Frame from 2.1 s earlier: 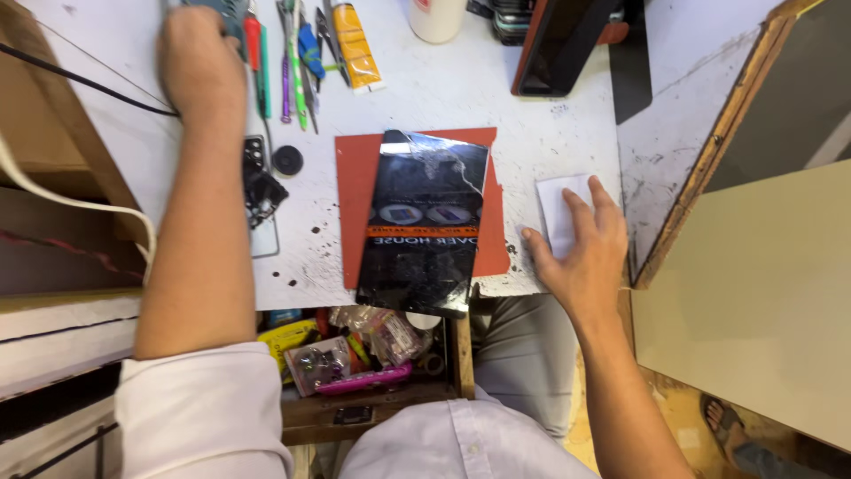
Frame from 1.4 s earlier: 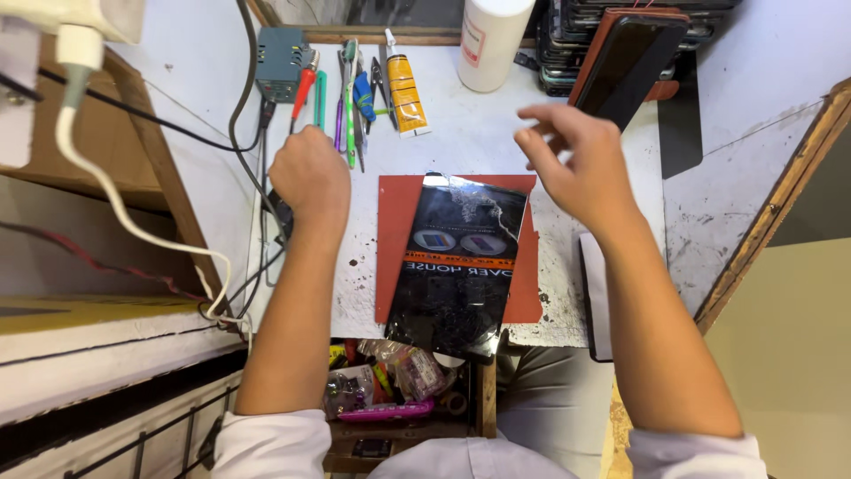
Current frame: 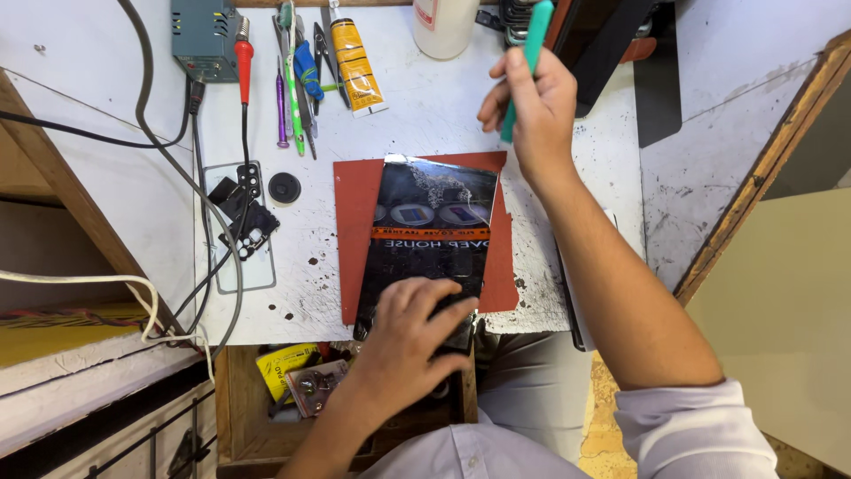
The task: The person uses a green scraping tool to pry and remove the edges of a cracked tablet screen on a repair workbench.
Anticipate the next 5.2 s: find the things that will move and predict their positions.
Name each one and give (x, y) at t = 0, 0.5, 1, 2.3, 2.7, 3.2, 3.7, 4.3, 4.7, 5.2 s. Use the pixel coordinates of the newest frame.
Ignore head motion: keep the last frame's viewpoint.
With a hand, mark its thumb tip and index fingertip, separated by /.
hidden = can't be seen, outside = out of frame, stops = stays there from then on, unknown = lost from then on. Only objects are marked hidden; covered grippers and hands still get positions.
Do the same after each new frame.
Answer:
green utility knife: (527, 67) (600, 42) (678, 53) (530, 67) (486, 88) (465, 78) (459, 81) (459, 104) (458, 115) (458, 117)
cracked black tablet screen: (425, 250) (417, 246) (426, 245) (390, 241) (394, 237) (389, 232) (392, 234) (389, 239) stops
black phone in reddish-brown case: (601, 40) (573, 36) (635, 38) (617, 49) stops
left hand: (472, 361)/(467, 304) (459, 362)/(452, 297) (453, 340)/(434, 287) (418, 346)/(398, 291) (356, 99)/(369, 88) (370, 111)/(361, 120) (373, 117)/(365, 119) (373, 118)/(365, 119) (373, 136)/(370, 133) (376, 142)/(369, 143)
right hand: (521, 54)/(502, 75) (520, 49)/(621, 35) (582, 43)/(672, 53) (510, 79)/(508, 65) (476, 101)/(475, 67) (468, 118)/(466, 46) (471, 130)/(460, 55) (475, 125)/(459, 83) (471, 135)/(456, 98) (460, 130)/(447, 99)

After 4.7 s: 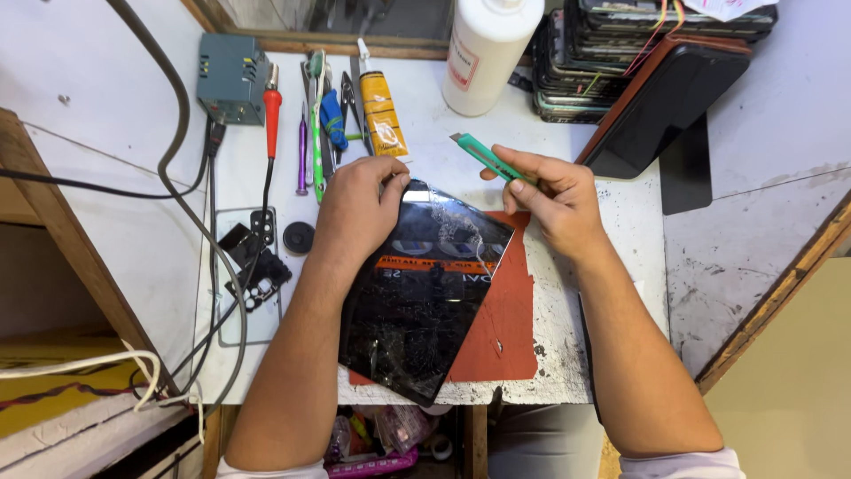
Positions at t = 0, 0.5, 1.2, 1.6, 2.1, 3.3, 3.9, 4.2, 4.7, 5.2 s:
green utility knife: (493, 161) (494, 164) (494, 172) (476, 203) (475, 206) (474, 208) (475, 203) (474, 209) stops
left hand: (405, 178)/(402, 174) (408, 184)/(400, 185) (401, 182)/(409, 173) (400, 193)/(414, 187) stops
right hand: (510, 186)/(498, 148) (500, 181)/(489, 149) (500, 177)/(487, 158) (476, 213)/(467, 195) (476, 215)/(468, 202) (476, 217)/(468, 203) (476, 211)/(472, 199) (477, 217)/(471, 203) stops

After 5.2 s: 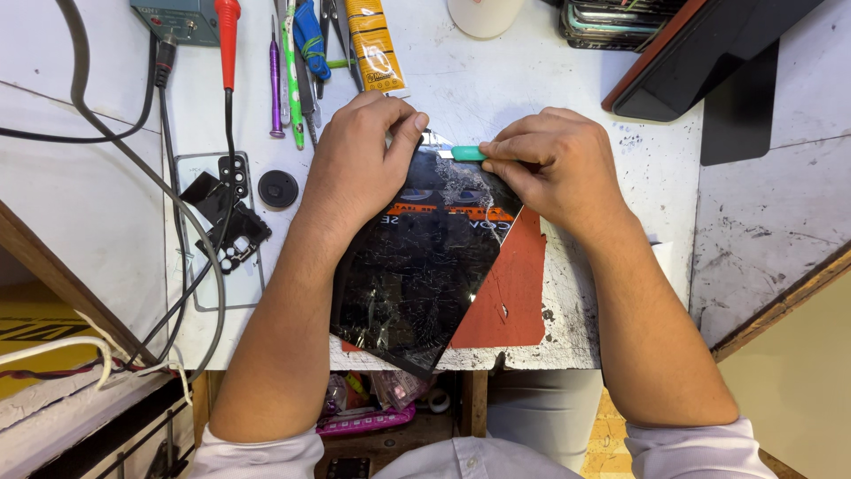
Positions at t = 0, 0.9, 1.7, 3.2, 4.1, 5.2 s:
green utility knife: (487, 153) (485, 153) (483, 156) (483, 151) (485, 150) (522, 134)
cracked black tablet screen: (416, 250) (415, 251) (415, 251) (415, 252) (416, 250) (451, 232)
left hand: (421, 119)/(412, 124) (419, 121)/(411, 125) (419, 121)/(413, 126) (426, 118)/(415, 128) (416, 121)/(412, 124) (455, 102)/(449, 94)
right hand: (487, 163)/(485, 149) (484, 164)/(484, 151) (484, 163)/(479, 150) (482, 161)/(479, 140) (484, 160)/(480, 138) (525, 151)/(524, 124)

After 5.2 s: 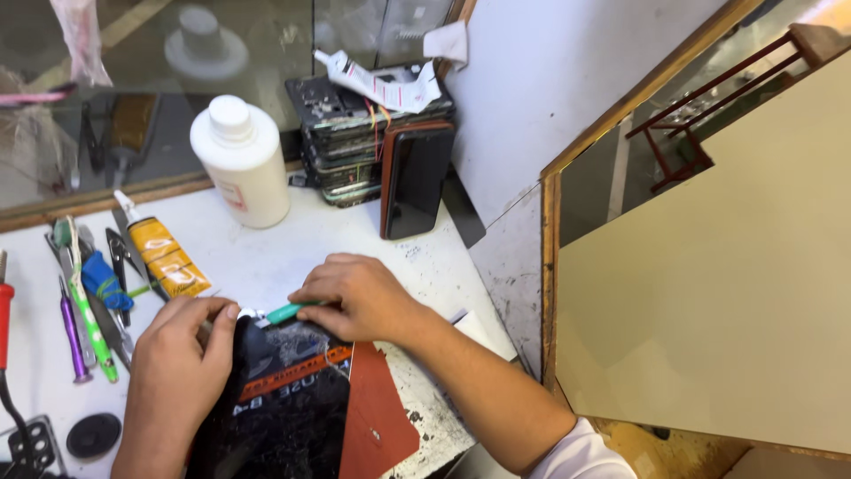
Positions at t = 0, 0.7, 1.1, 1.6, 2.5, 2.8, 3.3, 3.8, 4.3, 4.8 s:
green utility knife: (295, 309) (295, 308) (286, 319) (275, 332) stops
cracked black tablet screen: (277, 412) (272, 413) (259, 432) (246, 448) (249, 445) stops
left hand: (231, 310)/(227, 304) (210, 315)/(226, 302) (202, 314)/(205, 309) (190, 334)/(194, 334) (196, 332)/(199, 334) (197, 334)/(200, 335) (197, 334)/(200, 335) (206, 341)/(206, 335) (224, 351)/(218, 346) (232, 355)/(232, 350)
right hand: (303, 320)/(294, 301) (301, 320)/(296, 305) (290, 332)/(284, 315) (277, 339)/(270, 326) stops

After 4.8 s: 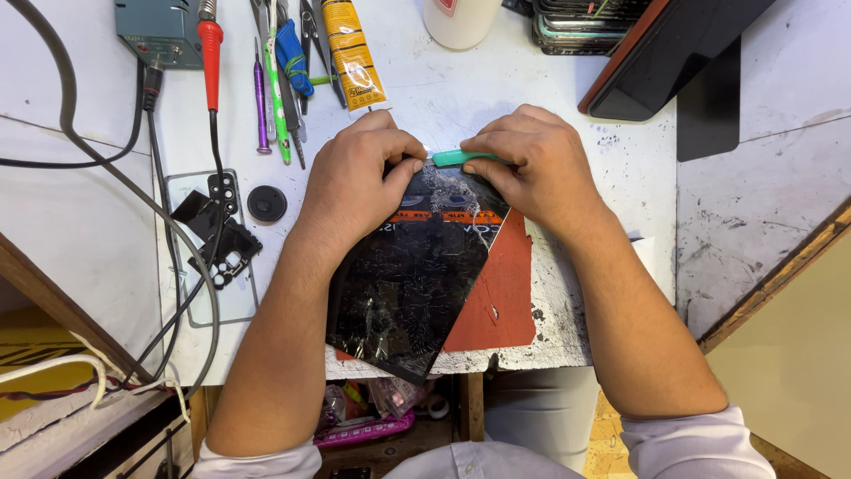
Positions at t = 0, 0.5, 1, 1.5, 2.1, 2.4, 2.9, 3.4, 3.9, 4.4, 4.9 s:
green utility knife: (467, 156) (466, 155) (472, 145) (492, 132) (515, 120) (519, 113) (496, 115) (508, 113) (509, 113) (515, 110) (499, 112)
cracked black tablet screen: (407, 258) (407, 257) (411, 255) (433, 256) (447, 245) (441, 250) (427, 268) (423, 265) (415, 263) stops
left hand: (419, 165)/(419, 160) (412, 165)/(418, 160) (419, 157)/(419, 146) (417, 122)/(415, 110) (432, 102)/(433, 99) (434, 104)/(436, 101) (412, 111)/(419, 105) (407, 101)/(418, 83) (419, 114)/(437, 75) (418, 99)/(388, 115) (449, 289)/(399, 296)
right hand: (465, 169)/(465, 146) (465, 167)/(466, 147) (467, 161)/(471, 138) (492, 149)/(497, 125) (513, 135)/(518, 111) (514, 132)/(522, 108) (491, 128)/(501, 106) (500, 122)/(505, 101) (499, 123)/(506, 103) (505, 120)/(513, 98) (490, 118)/(496, 95)

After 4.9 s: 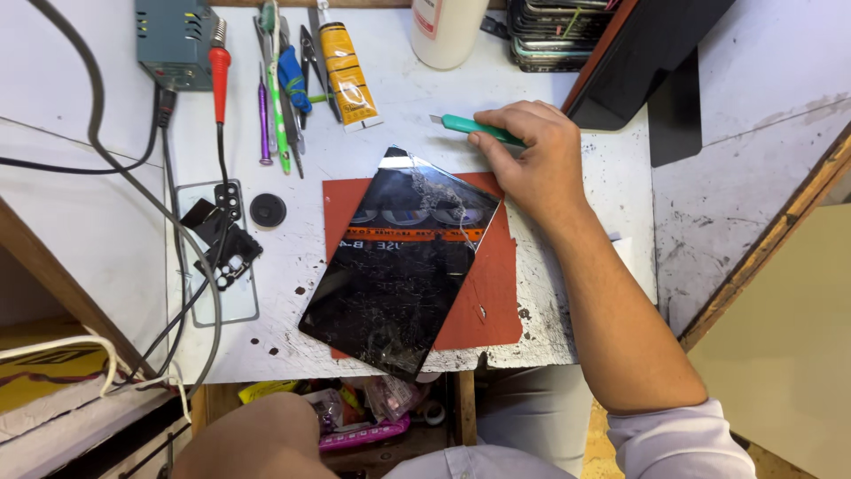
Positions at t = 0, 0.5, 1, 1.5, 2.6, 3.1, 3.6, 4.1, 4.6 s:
green utility knife: (480, 130) (469, 159) (466, 172) (462, 172) (462, 172) (462, 173) (466, 159) stops
left hand: (437, 276)/(393, 285) (452, 319)/(423, 324) (384, 129)/(376, 138) (393, 143)/(386, 145) stops
right hand: (473, 136)/(477, 116) (465, 165)/(465, 147) (461, 177)/(462, 166) (457, 179)/(458, 166) (458, 178)/(460, 166) (460, 178)/(461, 165) (464, 166)/(466, 154) stops

